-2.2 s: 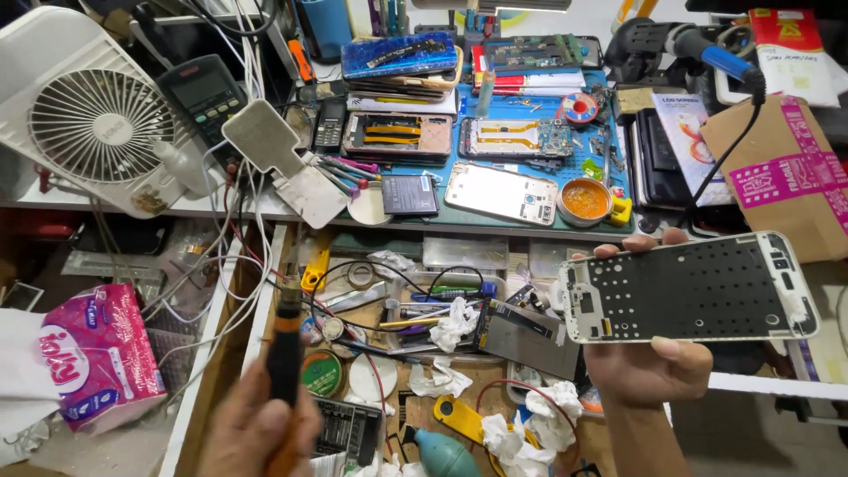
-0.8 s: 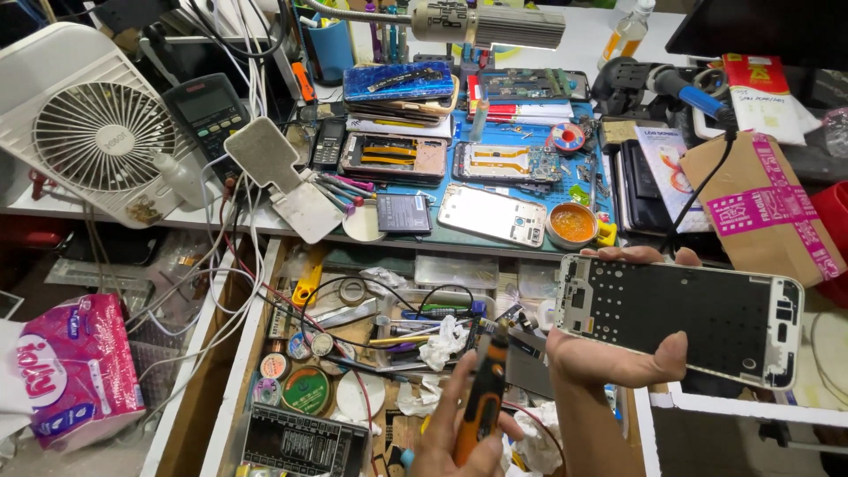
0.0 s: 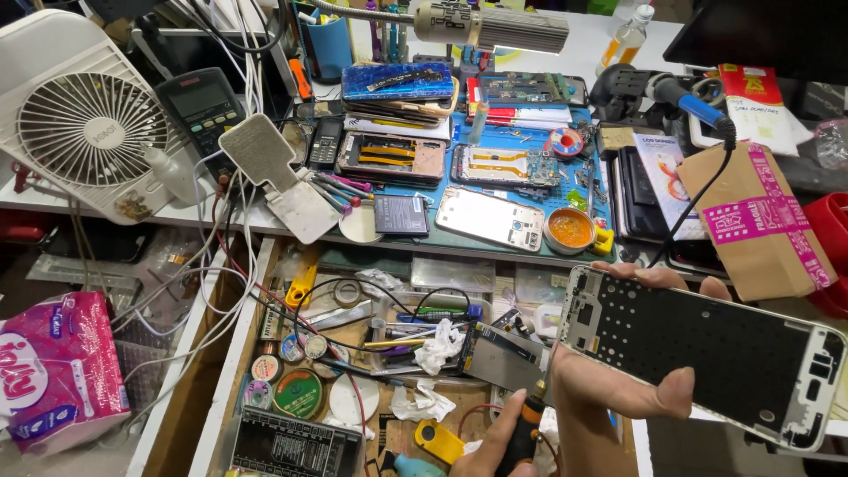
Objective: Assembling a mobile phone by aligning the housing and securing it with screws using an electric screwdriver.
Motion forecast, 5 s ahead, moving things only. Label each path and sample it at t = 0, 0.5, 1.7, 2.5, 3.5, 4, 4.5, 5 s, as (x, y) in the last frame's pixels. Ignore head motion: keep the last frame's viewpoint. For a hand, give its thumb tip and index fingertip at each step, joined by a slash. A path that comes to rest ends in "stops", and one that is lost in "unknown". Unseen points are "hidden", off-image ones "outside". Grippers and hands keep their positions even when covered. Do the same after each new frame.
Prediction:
white phone housing frame with black perforated plate: (700, 354) (697, 360) (688, 363) (680, 361) (678, 362) (666, 365) (656, 365) (656, 367)
orange and black electric screwdriver: (521, 440) (517, 434) (524, 421) (522, 414) (524, 409) stops
left hand: (526, 454)/(519, 386) (528, 448)/(518, 382) (533, 434)/(521, 372) (534, 425)/(519, 363) (535, 416)/(526, 356) stops
right hand: (682, 364)/(705, 288) (678, 370)/(702, 289) (661, 368)/(692, 293) (654, 369)/(683, 292) (653, 373)/(680, 294) (636, 383)/(671, 300) (627, 383)/(664, 302) (627, 380)/(662, 299)

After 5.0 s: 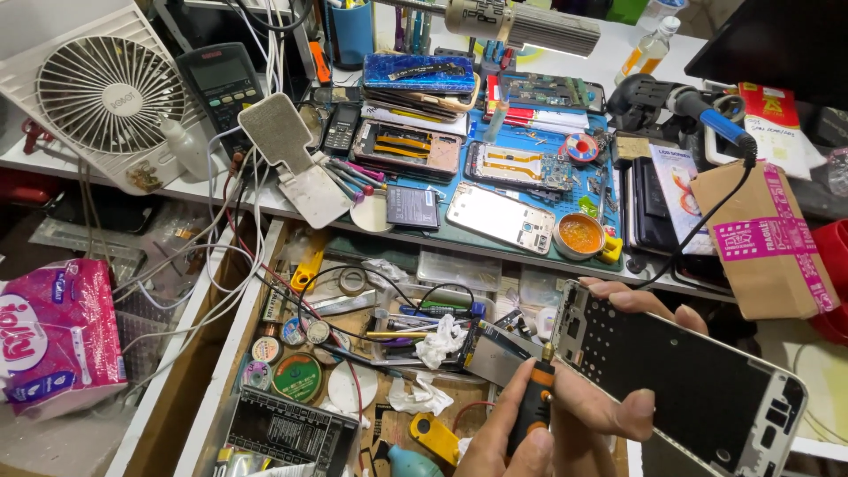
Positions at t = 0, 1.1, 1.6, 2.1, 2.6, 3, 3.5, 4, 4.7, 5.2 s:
white phone housing frame with black perforated plate: (676, 378) (676, 337) (647, 297) (653, 299) (653, 298) (648, 300) (698, 302) (739, 319) (633, 315) (614, 332)
orange and black electric screwdriver: (534, 405) (524, 399) (454, 430) (470, 433) (445, 418) (455, 416) (416, 408) (380, 381) (423, 407) (437, 410)
left hand: (544, 422)/(534, 361) (536, 413)/(521, 351) (461, 447)/(471, 378) (473, 448)/(492, 392) (454, 429)/(461, 372) (464, 429)/(470, 373) (436, 422)/(428, 364) (404, 398)/(381, 337) (441, 427)/(436, 363) (447, 431)/(452, 367)
right hand: (646, 389)/(685, 312) (684, 355)/(685, 276) (678, 304)/(638, 246) (684, 313)/(637, 244) (684, 316)/(632, 244) (682, 316)/(627, 244) (734, 321)/(686, 248) (682, 350)/(775, 291) (719, 333)/(606, 263) (692, 326)/(580, 274)

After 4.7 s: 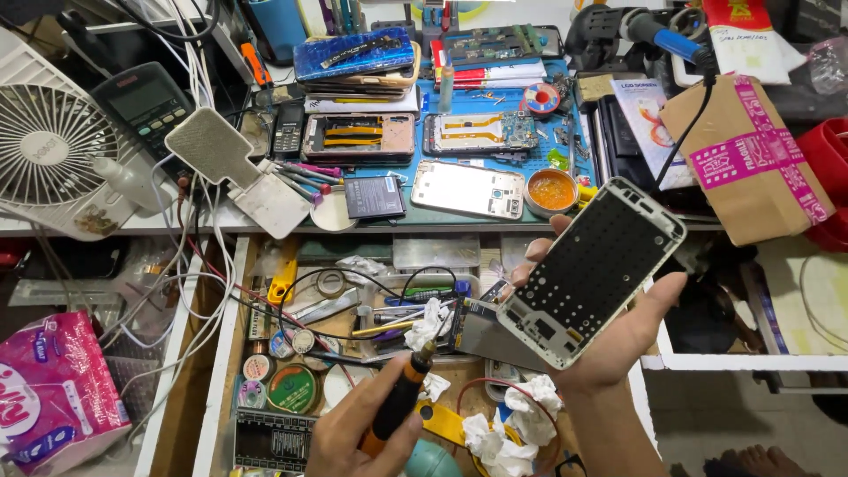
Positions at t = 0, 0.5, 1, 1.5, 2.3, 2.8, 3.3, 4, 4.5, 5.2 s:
white phone housing frame with black perforated plate: (592, 272) (570, 294) (578, 293) (570, 301) (556, 314) (555, 325) (542, 351) (531, 358) stops
orange and black electric screwdriver: (396, 401) (411, 402) (408, 413) (408, 406) (413, 395) (411, 377) (408, 366) (407, 367) (410, 365) (403, 363)
left hand: (418, 417)/(403, 354) (427, 420)/(421, 355) (419, 422)/(421, 364) (419, 417)/(419, 359) (422, 412)/(422, 352) (417, 391)/(414, 331) (420, 378)/(417, 316) (419, 383)/(411, 315) (420, 383)/(411, 315) (414, 380)/(405, 313)
right hand: (683, 275)/(557, 221) (649, 274)/(529, 238) (653, 278)/(539, 246) (644, 285)/(528, 253) (632, 297)/(513, 265) (632, 298)/(505, 278) (610, 314)/(489, 318) (603, 328)/(475, 318) (586, 331)/(469, 315) (590, 323)/(474, 319)

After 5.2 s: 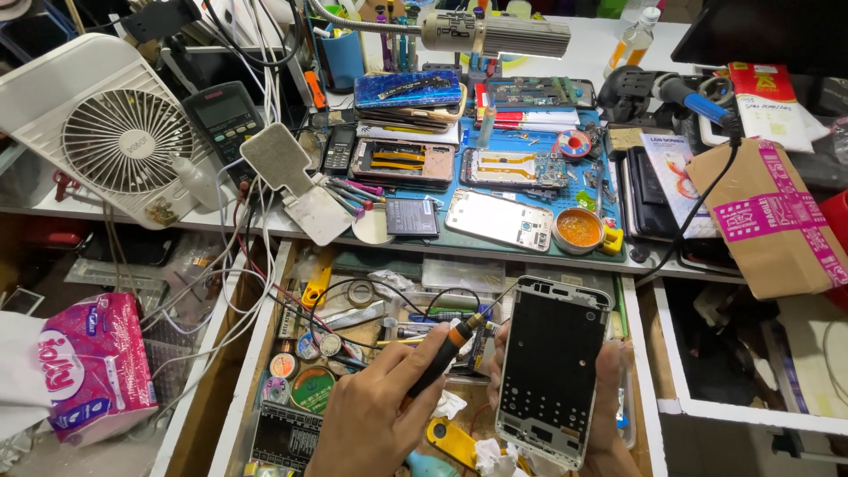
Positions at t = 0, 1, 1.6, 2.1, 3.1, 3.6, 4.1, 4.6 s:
white phone housing frame with black perforated plate: (553, 370) (558, 370) (544, 384) (548, 397) (659, 361) (642, 384) (640, 389) (638, 394)
orange and black electric screwdriver: (432, 366) (418, 361) (415, 346) (508, 375) (443, 354) (466, 387) (467, 385) (471, 371)
left hand: (440, 384)/(439, 319) (424, 378)/(427, 318) (449, 365)/(428, 329) (473, 373)/(498, 348) (463, 364)/(461, 338) (481, 405)/(477, 343) (481, 403)/(477, 343) (484, 390)/(482, 328)
right hand: (615, 340)/(504, 330) (609, 323)/(501, 344) (577, 321)/(487, 364) (606, 363)/(530, 356) (568, 365)/(649, 291) (552, 376)/(637, 322) (546, 386)/(630, 327) (555, 406)/(611, 325)

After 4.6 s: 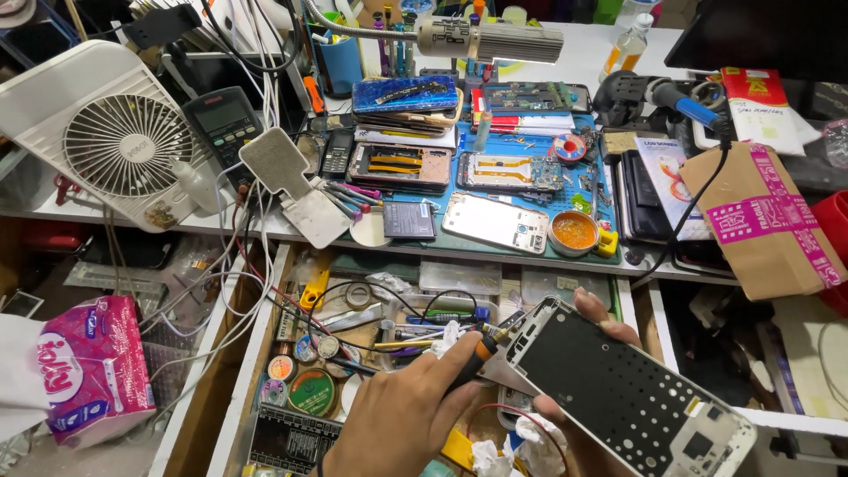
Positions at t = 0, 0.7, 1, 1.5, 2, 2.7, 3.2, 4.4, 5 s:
white phone housing frame with black perforated plate: (625, 395) (650, 334) (648, 337) (644, 340) (627, 339) (606, 344) (590, 348) (582, 344) (593, 334)
orange and black electric screwdriver: (462, 372) (421, 380) (442, 395) (436, 392) (445, 388) (462, 378) (476, 366) (469, 367) (482, 369)
left hand: (476, 391)/(474, 330) (427, 398)/(436, 336) (448, 411)/(457, 347) (445, 408)/(452, 346) (450, 407)/(459, 344) (475, 397)/(475, 334) (489, 383)/(488, 320) (483, 381)/(479, 319) (541, 422)/(494, 346)
right hand: (543, 407)/(599, 326) (664, 381)/(595, 294) (636, 380)/(590, 300) (629, 392)/(580, 302) (624, 396)/(558, 297) (608, 404)/(537, 299) (588, 476)/(534, 371) (583, 442)/(522, 341) (606, 392)/(533, 295)

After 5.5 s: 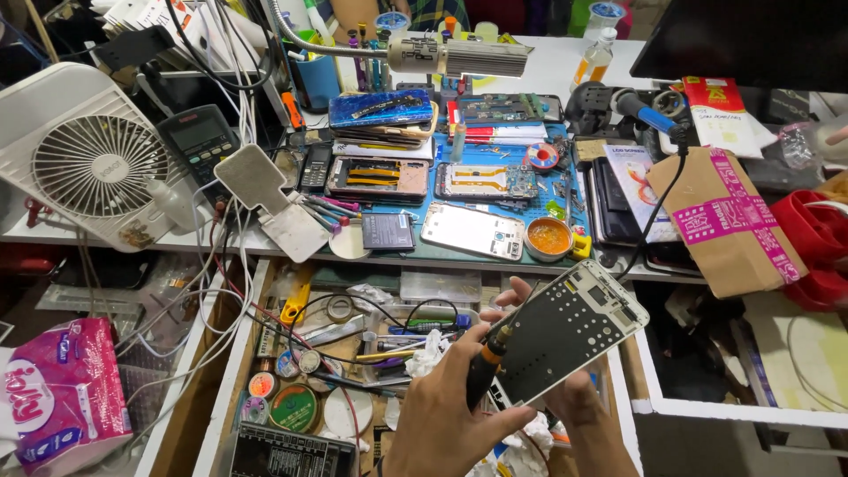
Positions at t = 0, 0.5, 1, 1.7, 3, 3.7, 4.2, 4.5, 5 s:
white phone housing frame with black perforated plate: (562, 337) (570, 346) (561, 352) (564, 353) (563, 355) stops
left hand: (529, 414)/(490, 325) (479, 388)/(473, 352) (479, 394)/(477, 331) stops
right hand: (584, 382)/(514, 283) (619, 372)/(555, 275) (602, 381)/(543, 290) (606, 378)/(548, 289) (608, 375)/(545, 290) (629, 375)/(542, 287) (621, 375)/(537, 290) (620, 378)/(540, 290) (617, 384)/(539, 291)

